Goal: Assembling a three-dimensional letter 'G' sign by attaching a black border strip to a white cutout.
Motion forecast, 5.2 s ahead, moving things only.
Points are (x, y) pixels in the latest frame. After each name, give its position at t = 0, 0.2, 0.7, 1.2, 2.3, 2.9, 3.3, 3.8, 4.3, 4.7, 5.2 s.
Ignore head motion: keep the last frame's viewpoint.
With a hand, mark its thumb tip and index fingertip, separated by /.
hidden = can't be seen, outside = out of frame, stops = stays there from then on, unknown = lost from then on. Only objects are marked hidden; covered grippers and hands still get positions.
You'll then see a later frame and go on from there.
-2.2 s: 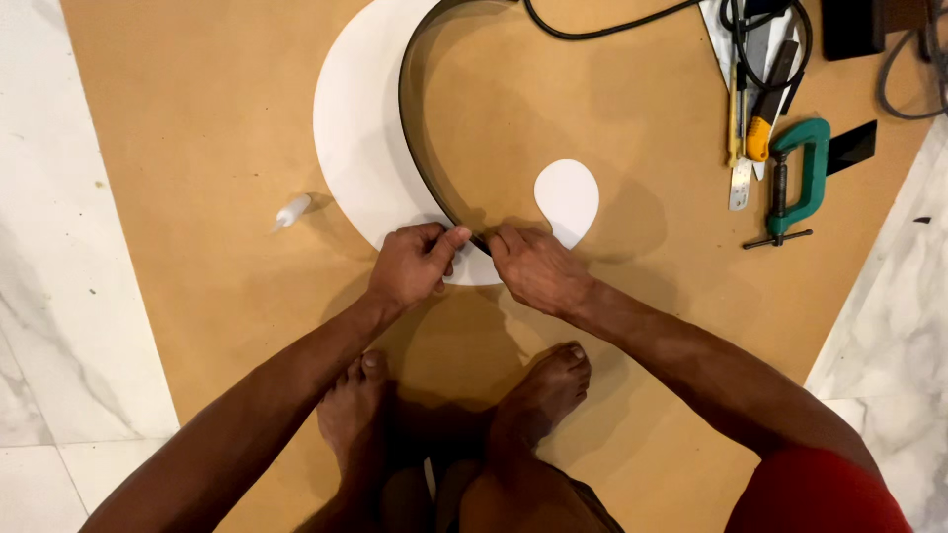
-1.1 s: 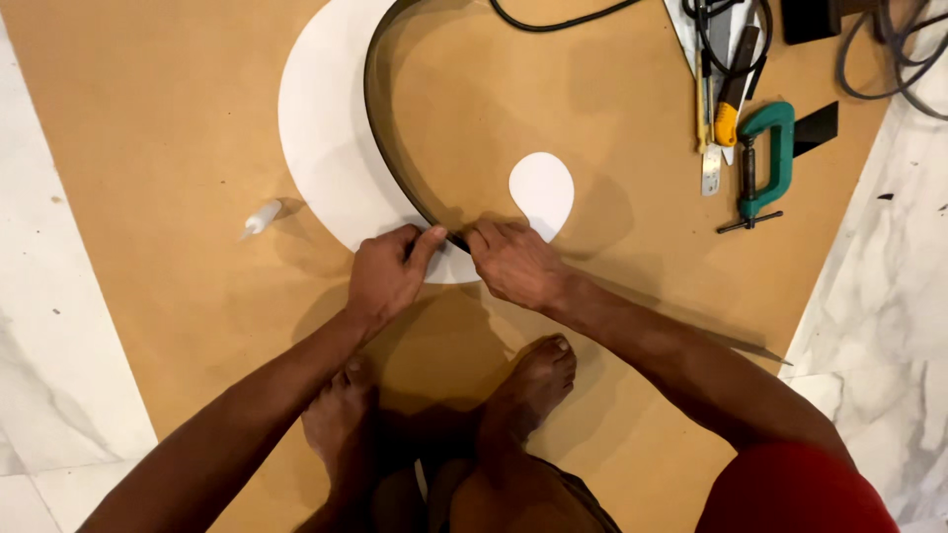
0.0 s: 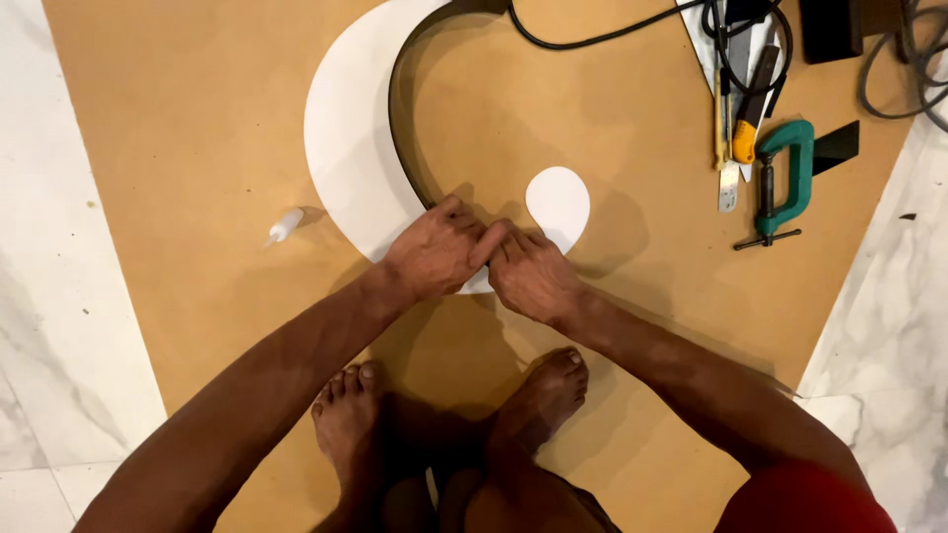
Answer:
black border strip: (425, 200) (423, 203) (413, 216) (413, 215) (412, 214) (411, 213) (409, 214) (412, 215) (444, 247) (450, 247) (454, 248)
white letter cutout: (351, 155) (349, 157) (334, 169) (331, 167) (331, 165) (330, 168) (328, 170) (330, 169) (333, 170) (353, 149) (361, 139)
left hand: (471, 249)/(484, 240) (472, 253)/(477, 249) (470, 251)/(479, 248) (478, 253)/(470, 256) (472, 252)/(474, 254) (471, 255)/(472, 255) (472, 252)/(474, 254) (471, 255)/(476, 253) (479, 312)/(399, 260) (473, 294)/(390, 225) (477, 292)/(397, 210)
right hand: (490, 263)/(500, 256) (488, 265)/(499, 258) (493, 268)/(504, 267) (538, 292)/(537, 264) (553, 281)/(552, 274) (551, 277)/(546, 267) (542, 278)/(526, 263) (541, 278)/(526, 265) (540, 280)/(528, 267) (518, 294)/(510, 278) (515, 286)/(516, 279)

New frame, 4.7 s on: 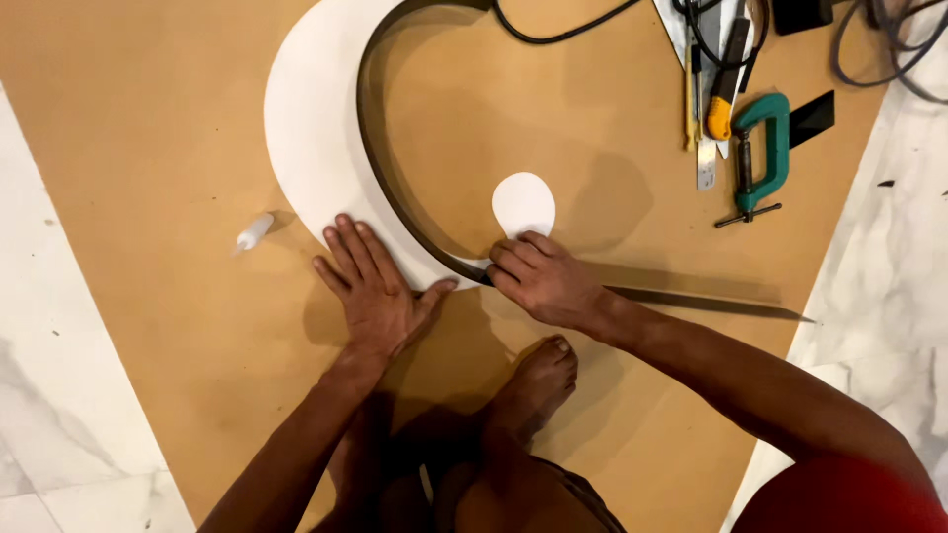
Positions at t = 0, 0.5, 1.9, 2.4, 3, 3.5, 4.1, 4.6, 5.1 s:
black border strip: (425, 243) (428, 244) (433, 246) (432, 248) (431, 241) (466, 269) (476, 266) (474, 266) (485, 263)
white letter cutout: (317, 148) (319, 138) (344, 125) (344, 124) (331, 142) (316, 149) (292, 156) (291, 160) (291, 135)
left hand: (453, 288)/(363, 224) (457, 286)/(368, 208) (439, 282)/(375, 168) (437, 282)/(375, 170) (457, 291)/(389, 209) (434, 243)/(438, 247) (460, 248)/(446, 257) (455, 250)/(448, 257) (456, 259)/(471, 250)
right hand: (497, 286)/(489, 270) (493, 278)/(495, 271) (477, 276)/(473, 262) (473, 278)/(470, 263) (506, 285)/(495, 265) (508, 281)/(501, 268) (514, 275)/(516, 263) (520, 275)/(515, 262) (535, 282)/(537, 274)

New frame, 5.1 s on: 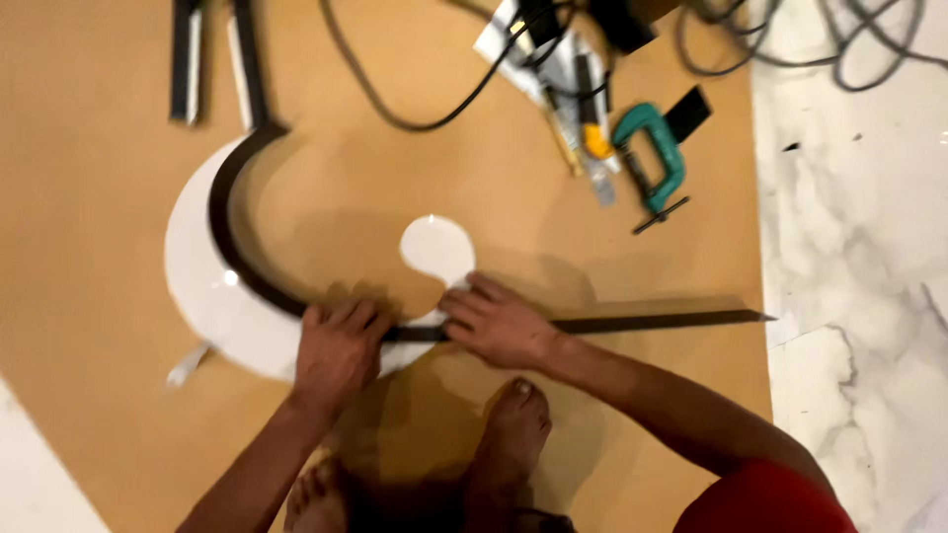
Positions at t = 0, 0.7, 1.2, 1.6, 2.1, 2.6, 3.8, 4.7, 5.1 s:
black corded hair straightener: (615, 21) (615, 21) outside (533, 69) (531, 206) (505, 222) (385, 210) (500, 339) (522, 372)
left hand: (376, 337)/(389, 324) (368, 312)/(365, 316) unknown
right hand: (454, 337)/(455, 328) (557, 18)/(564, 0) outside (558, 91)/outside (486, 229)/(533, 208) (419, 268)/(461, 217) (306, 283)/(317, 215) (434, 395)/(457, 342) (455, 441)/(476, 365)

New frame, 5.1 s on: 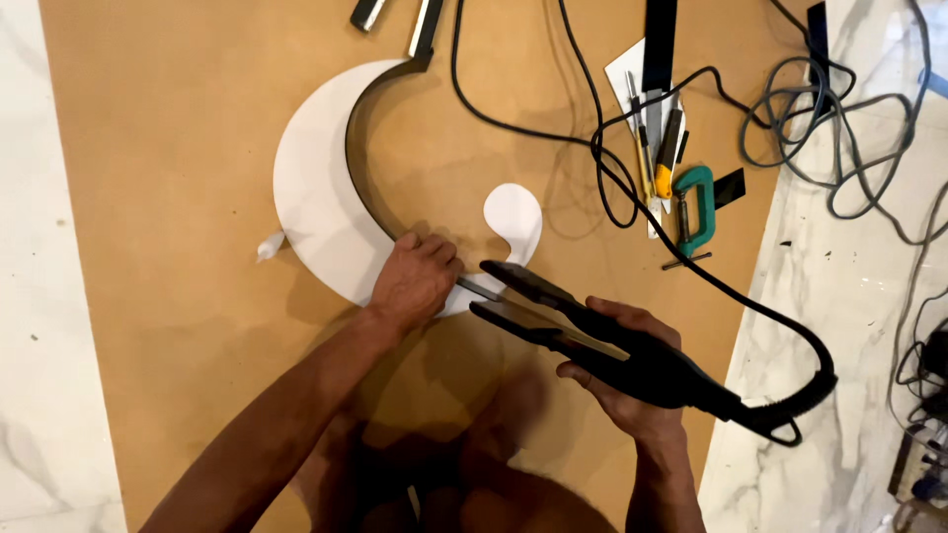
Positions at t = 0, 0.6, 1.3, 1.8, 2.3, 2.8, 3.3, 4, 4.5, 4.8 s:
black border strip: (468, 284) (463, 284) (457, 277) (446, 264) (420, 253) (408, 249) (403, 251) (393, 241) stops
black corded hair straightener: (607, 348) (559, 354) (536, 344) (523, 339) (501, 331) (487, 319) (484, 316) (485, 315) (485, 314) (491, 319)
left hand: (439, 273)/(445, 275) (448, 272)/(445, 274) (437, 262)/(463, 250) (420, 275)/(387, 228) (416, 285)/(387, 237) (422, 291)/(387, 233) (423, 292)/(385, 235) (424, 294)/(416, 245) stops
right hand: (565, 381)/(616, 320) (515, 358)/(567, 326) (501, 348)/(542, 313) (490, 351)/(528, 315) (463, 343)/(507, 309) (452, 328)/(489, 294) (448, 321)/(493, 293) (450, 317)/(490, 293) (451, 326)/(490, 295) (457, 331)/(495, 296)

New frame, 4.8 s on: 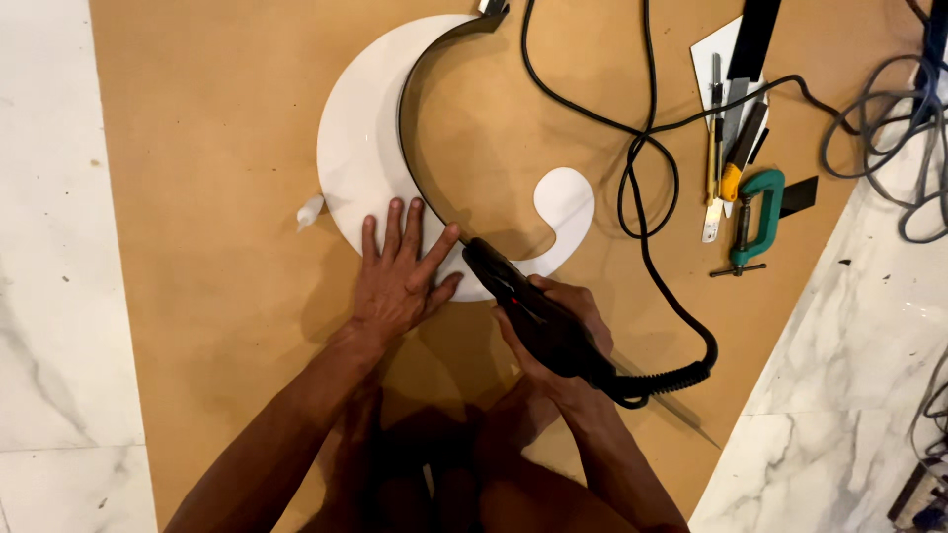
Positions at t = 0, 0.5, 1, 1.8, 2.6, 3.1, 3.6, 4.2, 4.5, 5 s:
right hand: (498, 324)/(544, 293) (491, 326)/(539, 289) (511, 332)/(546, 284) (519, 338)/(543, 284) (505, 309)/(532, 288) (496, 330)/(547, 286) (501, 310)/(526, 279) (495, 330)/(541, 291) (502, 321)/(534, 293) (499, 319)/(532, 292)

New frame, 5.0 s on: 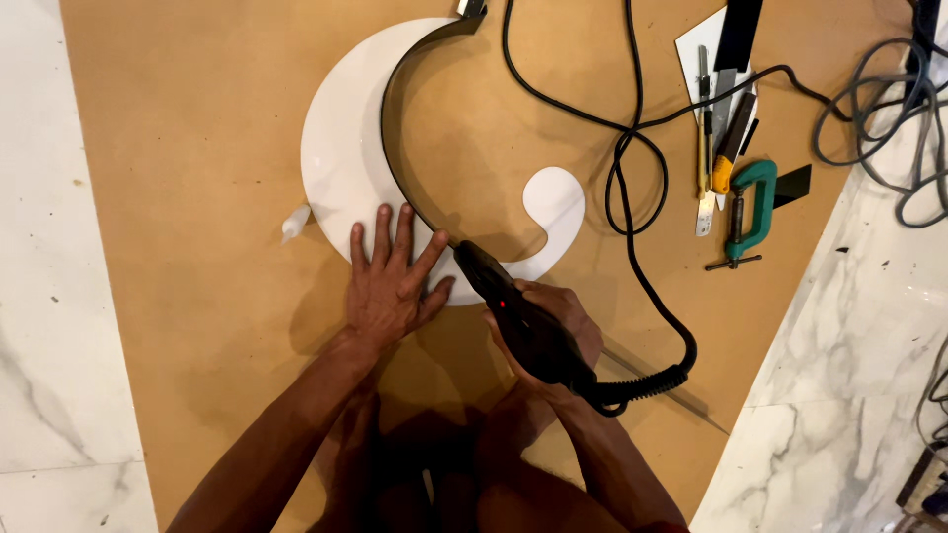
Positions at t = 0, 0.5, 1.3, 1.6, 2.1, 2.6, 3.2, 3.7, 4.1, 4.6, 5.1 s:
white letter cutout: (344, 164) (344, 164) (344, 164) (344, 164) (344, 164) (344, 164) (344, 164) (344, 164) (344, 165) (361, 149) (361, 146)
right hand: (487, 324)/(520, 296) (491, 331)/(526, 292) (487, 315)/(517, 289) (492, 302)/(510, 292) (484, 289)/(508, 291) (480, 296)/(508, 288) (472, 301)/(510, 291) (480, 311)/(516, 289) (479, 308)/(520, 284) (475, 304)/(511, 290) (481, 310)/(519, 295)

